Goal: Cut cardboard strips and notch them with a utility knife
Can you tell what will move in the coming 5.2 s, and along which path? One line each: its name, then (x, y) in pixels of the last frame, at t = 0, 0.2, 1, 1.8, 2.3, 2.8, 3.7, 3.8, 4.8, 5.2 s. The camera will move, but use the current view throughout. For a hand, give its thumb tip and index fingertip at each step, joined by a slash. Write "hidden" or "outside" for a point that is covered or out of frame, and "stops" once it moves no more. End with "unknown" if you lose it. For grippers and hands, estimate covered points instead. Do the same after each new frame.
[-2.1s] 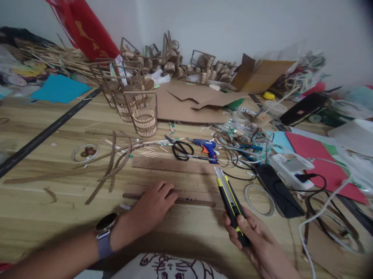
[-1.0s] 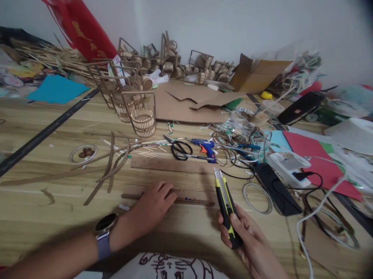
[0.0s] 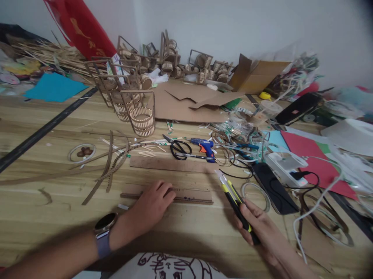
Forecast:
yellow and black utility knife: (237, 206) (235, 206) (237, 208) (232, 210) (232, 209) (230, 206) (223, 215) (222, 215) (220, 216) (217, 214)
wide printed cardboard strip: (173, 195) (173, 195) (171, 194) (170, 193) (170, 190) (175, 195) (174, 196) (174, 196) (162, 207) (162, 207)
left hand: (166, 199)/(172, 198) (166, 198)/(171, 199) (168, 196)/(175, 198) (170, 196)/(176, 195) (165, 192)/(184, 193) (170, 198)/(187, 194) (176, 199)/(189, 196) (176, 200)/(189, 196) (197, 195)/(208, 190) (197, 194)/(208, 189)
right hand: (236, 203)/(235, 215) (237, 209)/(231, 218) (237, 209)/(232, 199) (234, 215)/(223, 197) (232, 212)/(222, 196) (229, 210)/(222, 195) (221, 219)/(217, 201) (220, 219)/(217, 202) (219, 220)/(216, 202) (216, 221)/(213, 203)

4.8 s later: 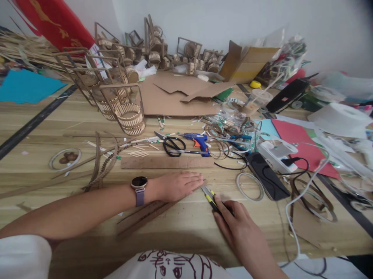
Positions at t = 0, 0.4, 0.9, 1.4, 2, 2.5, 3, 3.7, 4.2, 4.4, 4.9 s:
yellow and black utility knife: (217, 208) (214, 208) (210, 211) (207, 215) (201, 222) (189, 227) (191, 229) (203, 223) stops
wide printed cardboard strip: (159, 207) (158, 207) (158, 207) (158, 208) (159, 208) (159, 207) (163, 200) (152, 187) stops
narrow cardboard strip: hidden hidden hidden hidden hidden hidden hidden (161, 179) (172, 185) (171, 186) (163, 169)
left hand: (193, 191)/(204, 184) (194, 190)/(203, 183) (193, 190)/(203, 184) (193, 190)/(203, 185) (192, 189)/(202, 186) (192, 189)/(203, 186) (189, 193)/(198, 184) (194, 192)/(191, 196) (201, 199)/(195, 199) (200, 201)/(194, 201) (201, 179)/(196, 181)
right hand: (216, 213)/(212, 195) (213, 214)/(210, 197) (210, 217)/(207, 199) (207, 222)/(204, 203) (203, 228)/(198, 208) (192, 231)/(185, 213) (191, 230)/(185, 213) (207, 200)/(204, 188) (198, 191)/(188, 183) (195, 187)/(183, 181) (178, 206)/(165, 189)

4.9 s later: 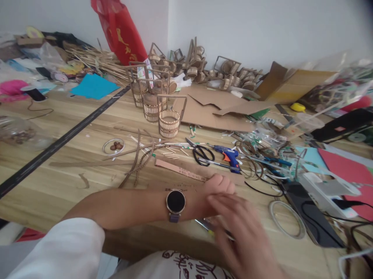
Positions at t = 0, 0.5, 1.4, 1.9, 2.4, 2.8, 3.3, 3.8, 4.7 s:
narrow cardboard strip: (192, 175) (202, 166) (226, 186) (236, 185) (248, 162) (260, 141) (255, 143) (247, 128) (238, 148)
left hand: (233, 195)/(227, 196) (239, 185)/(236, 190) (199, 176)/(201, 181) (189, 173)/(192, 177) (204, 179)/(205, 179) (210, 189)/(205, 191) (210, 183)/(207, 192) (208, 179)/(208, 187) (217, 204)/(213, 206)
right hand: (215, 215)/(206, 194) (176, 211)/(164, 200) (260, 200)/(254, 198) (273, 199)/(268, 194) unknown

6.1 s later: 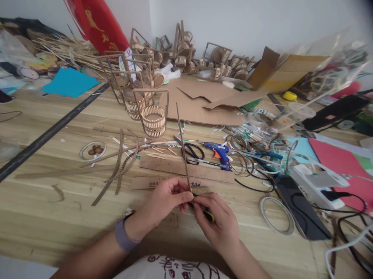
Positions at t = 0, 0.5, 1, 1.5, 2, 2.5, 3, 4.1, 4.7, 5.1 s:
narrow cardboard strip: (184, 152) (184, 145) (186, 144) (189, 145) (186, 152) (185, 152) (185, 154) (205, 159) (209, 166) (197, 169)
left hand: (199, 195)/(188, 195) (197, 194)/(189, 196) (195, 195)/(187, 197) (197, 196)/(187, 198) (199, 196)/(188, 196) (200, 195)/(188, 196) (201, 195)/(189, 197) (190, 201)/(193, 207) (189, 201)/(192, 210) (190, 199)/(194, 207)
right hand: (197, 203)/(190, 203) (196, 201)/(192, 208) (196, 201)/(193, 209) (195, 201)/(194, 210) (198, 201)/(194, 208) (198, 203)/(193, 208) (197, 202)/(195, 208) (200, 199)/(198, 205) (203, 202)/(201, 208) (202, 201)/(197, 201)

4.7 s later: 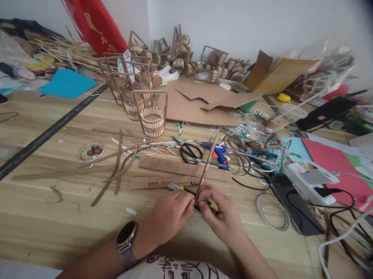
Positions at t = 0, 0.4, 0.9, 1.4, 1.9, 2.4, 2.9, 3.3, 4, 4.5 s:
narrow cardboard strip: (207, 165) (195, 168) (195, 169) (189, 169) (187, 169) (207, 165) (208, 168) (212, 163) (214, 161) (203, 169)
left hand: (188, 200)/(191, 208) (189, 197)/(193, 205) (191, 199)/(193, 208) (193, 202)/(194, 213) (192, 203)/(192, 213) (187, 200)/(189, 209) (190, 201)/(191, 214) (197, 194)/(197, 206) (201, 199)/(201, 208) (200, 200)/(201, 209)
right hand: (202, 200)/(200, 206) (200, 199)/(196, 199) (202, 197)/(198, 202) (202, 197)/(201, 205) (202, 198)/(199, 205) (197, 200)/(190, 200) (202, 193)/(199, 198) (197, 199)/(193, 197) (200, 200)/(197, 198) (206, 197)/(200, 197)

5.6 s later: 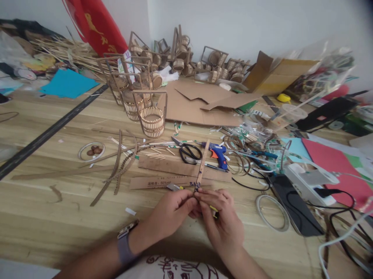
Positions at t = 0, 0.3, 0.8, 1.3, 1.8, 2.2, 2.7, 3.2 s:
narrow cardboard strip: (202, 167) (200, 167) (199, 171) (198, 171) (189, 169) (195, 166) (205, 162) (209, 160)
left hand: (201, 200)/(201, 209) (200, 200)/(200, 210) (200, 204)/(202, 216) (197, 201)/(198, 209) (196, 202)/(196, 203) (196, 205)/(199, 203) (195, 202)/(199, 201) (194, 199)/(196, 202)
right hand: (202, 200)/(198, 199) (202, 198)/(197, 197) (209, 198)/(204, 198) (205, 201)/(199, 197) (203, 201)/(197, 198) (205, 197)/(201, 201) (202, 197)/(201, 190) (200, 199)/(195, 197)

